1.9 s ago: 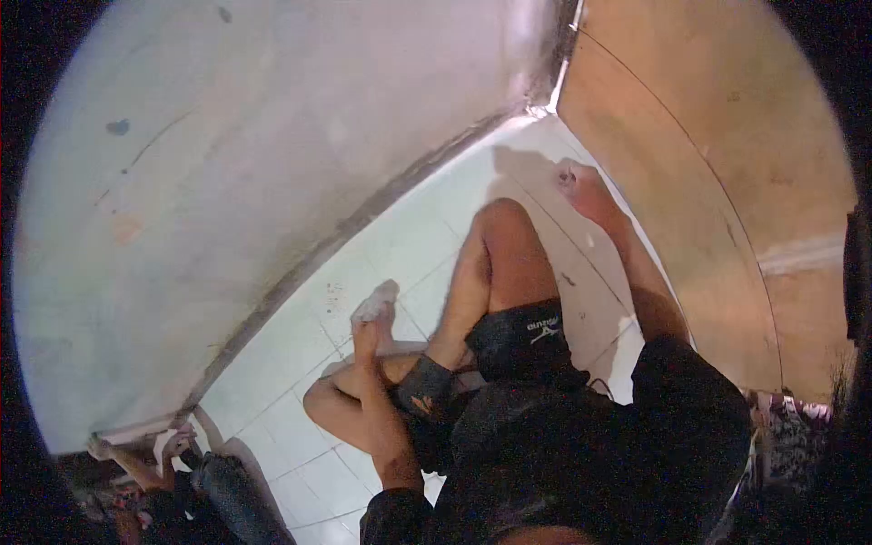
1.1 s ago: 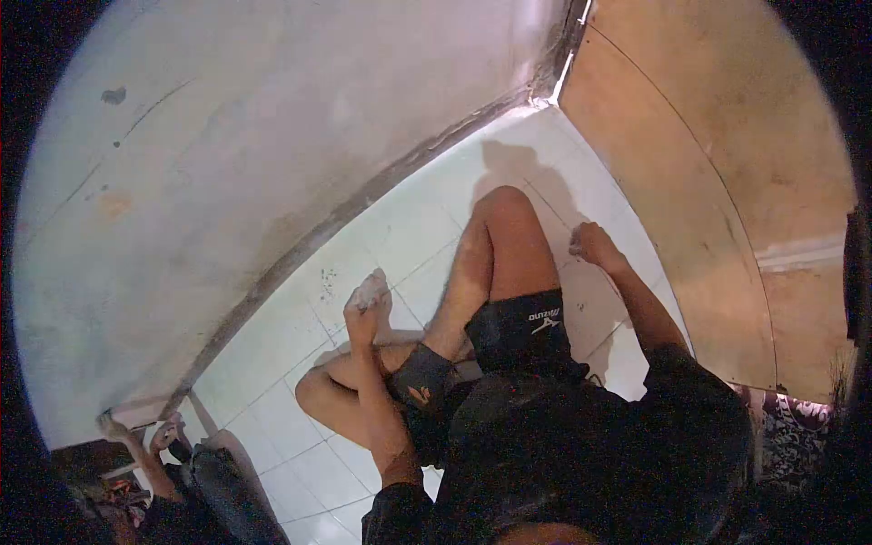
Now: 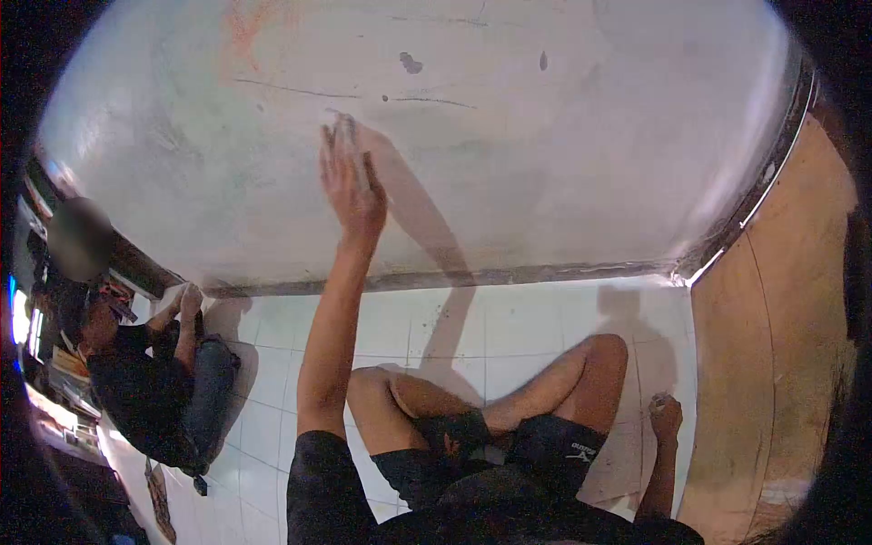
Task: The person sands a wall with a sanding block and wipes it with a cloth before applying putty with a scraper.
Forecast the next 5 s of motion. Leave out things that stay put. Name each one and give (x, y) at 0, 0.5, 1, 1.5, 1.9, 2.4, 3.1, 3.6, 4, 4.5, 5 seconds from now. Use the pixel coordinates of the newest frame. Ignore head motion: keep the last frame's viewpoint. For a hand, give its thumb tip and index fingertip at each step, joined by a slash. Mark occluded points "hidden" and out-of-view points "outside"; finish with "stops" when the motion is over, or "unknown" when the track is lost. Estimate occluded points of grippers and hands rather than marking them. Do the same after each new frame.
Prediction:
dusty folded sandpaper: (346, 147) (382, 127) (402, 154) (402, 155) (402, 154) (402, 153) (404, 158) (407, 167) (432, 225) (480, 342) (483, 335)
lit cigarette: hidden hidden (596, 456) (644, 431) (677, 409) hidden hidden hidden hidden hidden hidden
left hand: (368, 153)/(353, 122) (399, 135)/(383, 100) (417, 163)/(402, 129) (418, 159)/(400, 127) unknown
right hand: (655, 406)/(657, 401) (662, 376)/(666, 375) (602, 446)/(603, 437) (673, 485)/(679, 476) (668, 442)/(662, 434) (658, 350)/(660, 347) (644, 403)/(650, 401) (624, 358)/(627, 356) (585, 340)/(589, 335) (520, 339)/(528, 337) (501, 336)/(507, 333)

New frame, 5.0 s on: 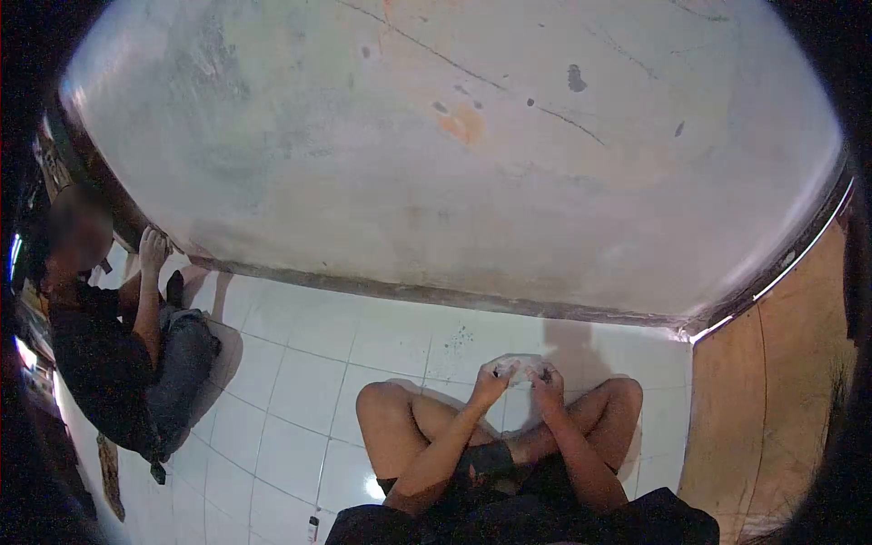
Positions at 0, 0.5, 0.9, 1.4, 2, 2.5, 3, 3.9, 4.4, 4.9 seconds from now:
dusty folded sandpaper: (515, 368) (529, 360) (481, 192) (413, 115) (413, 114) (381, 90) (395, 101) (416, 116) (374, 91) (391, 107)
left hand: (516, 366)/(517, 364) (518, 365)/(521, 355) (451, 351)/(453, 348) (453, 349)/(465, 347) (459, 352)/(463, 352) (461, 346)/(465, 345) (468, 347)/(473, 347) (446, 344)/(456, 343) (453, 345)/(462, 345) (460, 346)/(472, 346)
right hand: (530, 370)/(534, 368) (530, 366)/(527, 361) (473, 212)/(472, 178) (425, 142)/(420, 116) (436, 142)/(409, 104) (405, 121)/(387, 90) (408, 133)/(396, 99) (419, 146)/(419, 119) (391, 122)/(376, 82) (402, 134)/(383, 94)

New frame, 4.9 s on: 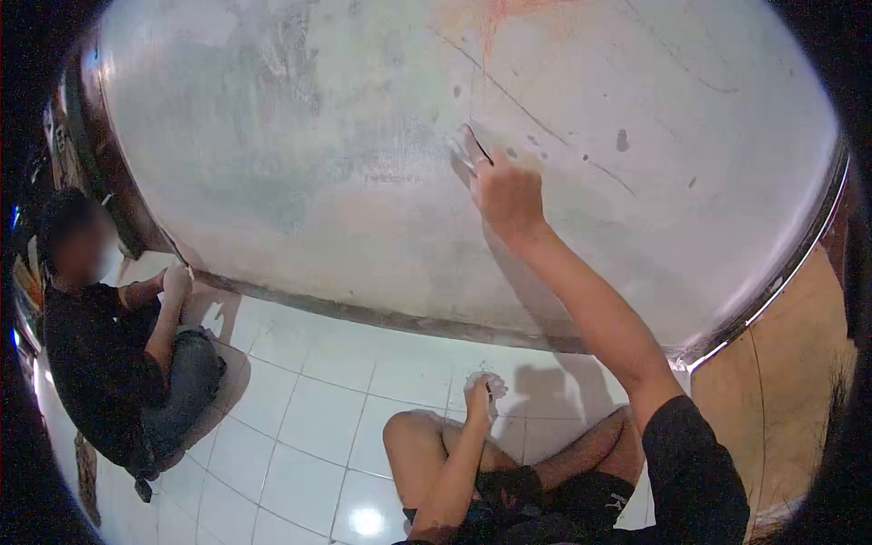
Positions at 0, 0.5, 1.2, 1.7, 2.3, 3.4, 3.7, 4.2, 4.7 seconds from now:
dusty folded sandpaper: (471, 146) (481, 160) (477, 265) (516, 384) (525, 394) (519, 394) (522, 397) (536, 402) (544, 394)
left hand: (486, 377)/(496, 377) (485, 377)/(496, 376) (492, 375)/(493, 372) (522, 399)/(514, 387) (531, 417)/(525, 393) (521, 418)/(517, 394) (523, 423)/(522, 400) (539, 419)/(533, 399) (540, 410)/(534, 387)
right hand: (476, 172)/(468, 133) (485, 191)/(486, 165) (483, 279)/(481, 265) (510, 404)/(516, 365) (516, 417)/(514, 376) (512, 413)/(518, 373) (515, 413)/(523, 377) (521, 418)/(537, 385) (540, 394)/(554, 372)

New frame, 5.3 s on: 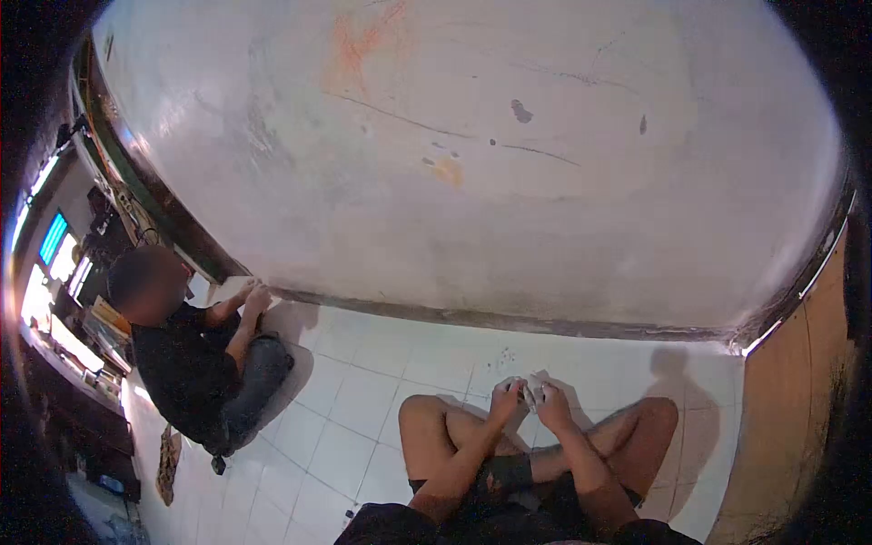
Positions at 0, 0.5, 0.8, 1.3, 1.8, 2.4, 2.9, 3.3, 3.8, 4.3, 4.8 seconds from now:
dusty folded sandpaper: (531, 391) (540, 392) (547, 388) (535, 391) (509, 346) (531, 373) (549, 380) (550, 378) (555, 376) (550, 343) (479, 207)
left hand: (522, 384)/(521, 377) (543, 386)/(532, 374) (545, 407)/(539, 386) (524, 393)/(520, 385) (509, 350)/(508, 337) (530, 375)/(529, 362) (548, 386)/(555, 382) (551, 391)/(557, 386) (502, 377)/(515, 376) (508, 368)/(514, 368) (509, 364)/(513, 364)
right hand: (534, 390)/(536, 385) (537, 390)/(539, 383) (544, 384)/(548, 378) (535, 385)/(536, 377) (531, 383)/(527, 380) (550, 373)/(546, 360) (551, 375)/(550, 366) (557, 370)/(551, 366) (549, 374)/(556, 363) (541, 350)/(545, 334) (489, 225)/(476, 205)

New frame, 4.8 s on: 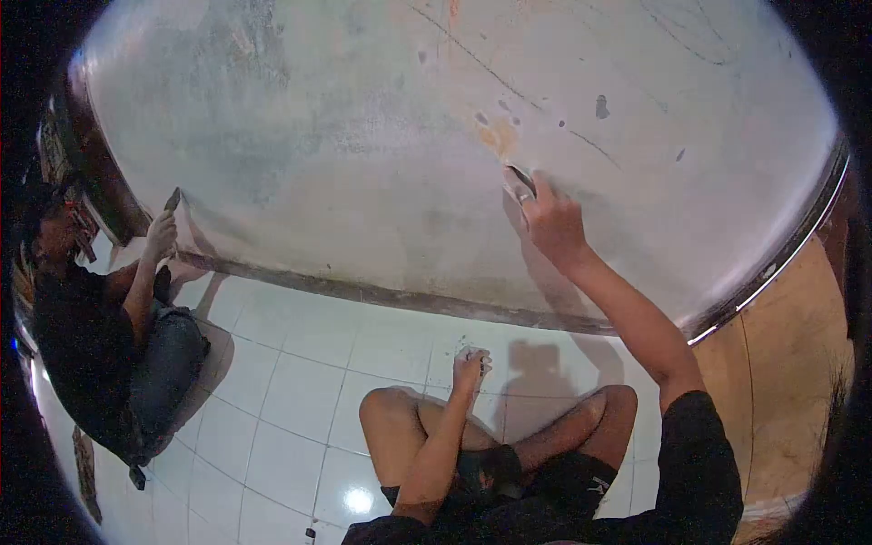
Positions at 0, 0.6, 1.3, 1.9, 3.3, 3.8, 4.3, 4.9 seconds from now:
dusty folded sandpaper: (519, 183) (530, 187) (517, 184) (483, 146) (507, 174) (482, 151) (495, 167) (530, 366)
left hand: (482, 353)/(486, 354) (478, 356)/(482, 357) (486, 361)/(488, 363) (491, 363)/(489, 363) (495, 371)/(490, 370) (497, 372)/(491, 373) (502, 380)/(496, 378) (496, 367)/(491, 364)
right hand: (526, 205)/(517, 181) (526, 202)/(527, 178) (517, 204)/(517, 181) (490, 165)/(481, 138) (529, 196)/(504, 167) (508, 176)/(485, 143) (511, 189)/(503, 165) (523, 373)/(525, 360)

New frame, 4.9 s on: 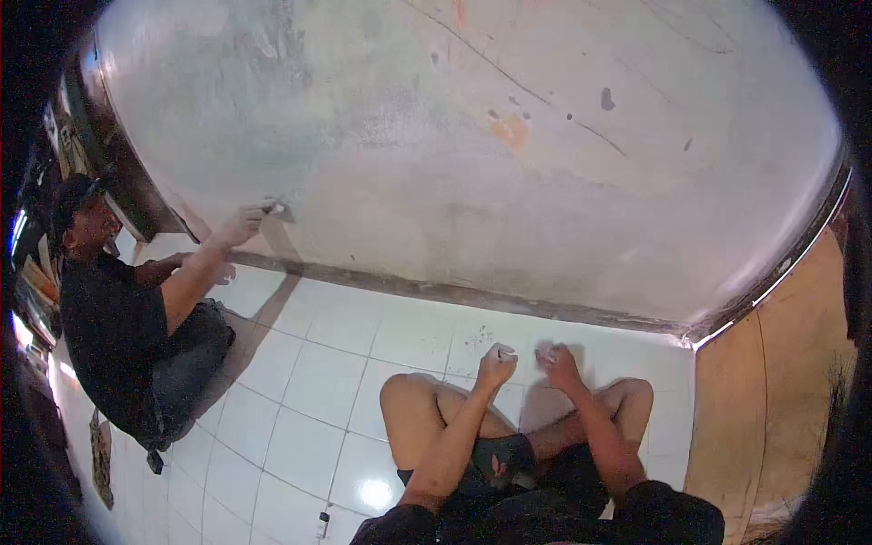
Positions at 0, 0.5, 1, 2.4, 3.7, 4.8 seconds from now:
dusty folded sandpaper: (548, 356) (531, 372) (534, 371) (530, 365) (534, 363) (505, 348)
lit cigarette: hidden hidden hidden hidden (507, 354) (488, 349)
left hand: (514, 356)/(510, 354) (520, 364)/(523, 360) (523, 367)/(526, 356) (515, 366)/(519, 351) (520, 360)/(511, 343) (494, 339)/(485, 333)
right hand: (541, 363)/(543, 350) (527, 368)/(525, 361) (531, 362)/(527, 361) (528, 361)/(527, 356) (527, 368)/(531, 356) (508, 355)/(504, 341)

